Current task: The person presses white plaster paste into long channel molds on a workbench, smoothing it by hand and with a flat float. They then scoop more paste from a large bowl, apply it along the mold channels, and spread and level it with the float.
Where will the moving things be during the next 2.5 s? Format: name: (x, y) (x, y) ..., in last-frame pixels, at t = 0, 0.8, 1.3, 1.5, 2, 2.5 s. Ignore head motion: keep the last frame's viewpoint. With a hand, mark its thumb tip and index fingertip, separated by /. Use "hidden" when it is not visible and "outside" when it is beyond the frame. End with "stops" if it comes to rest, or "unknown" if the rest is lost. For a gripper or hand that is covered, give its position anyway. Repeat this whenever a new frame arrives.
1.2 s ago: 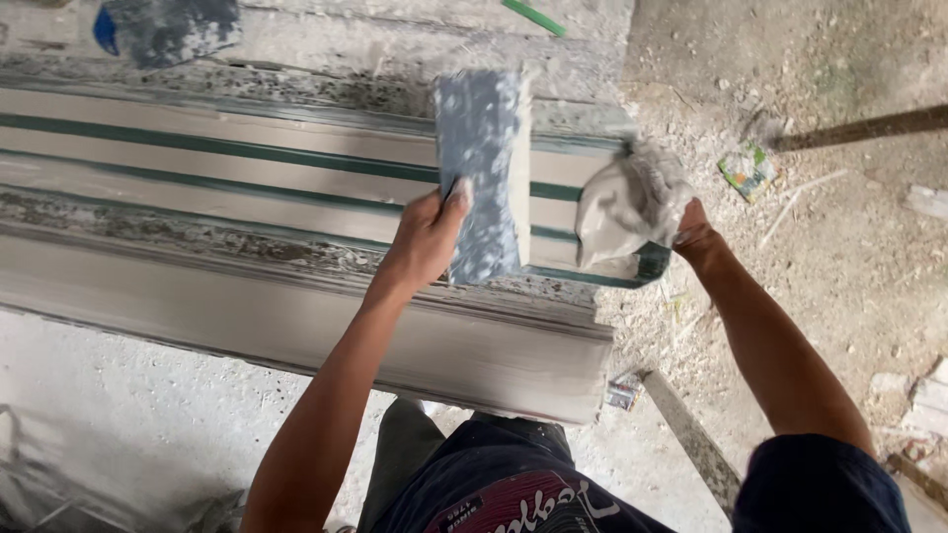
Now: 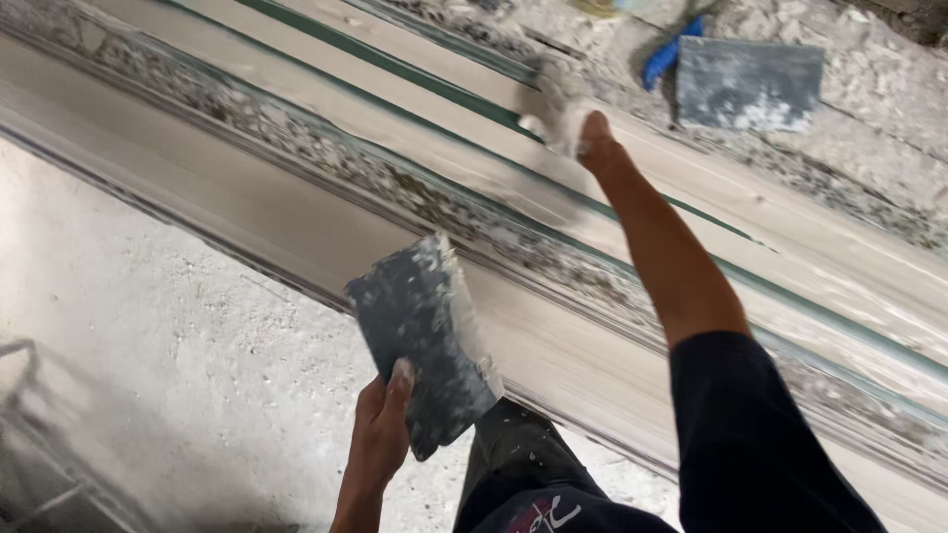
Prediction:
blue-gray flat plaster float: (424, 343) (204, 223) outside outside outside outside
left hand: (398, 373)/(421, 368) (170, 244)/(199, 247) (120, 45)/(135, 18) (112, 1)/outside outside outside
right hand: (518, 117)/(534, 68) (475, 5)/(480, 8) (282, 21)/(282, 16) outside outside outside

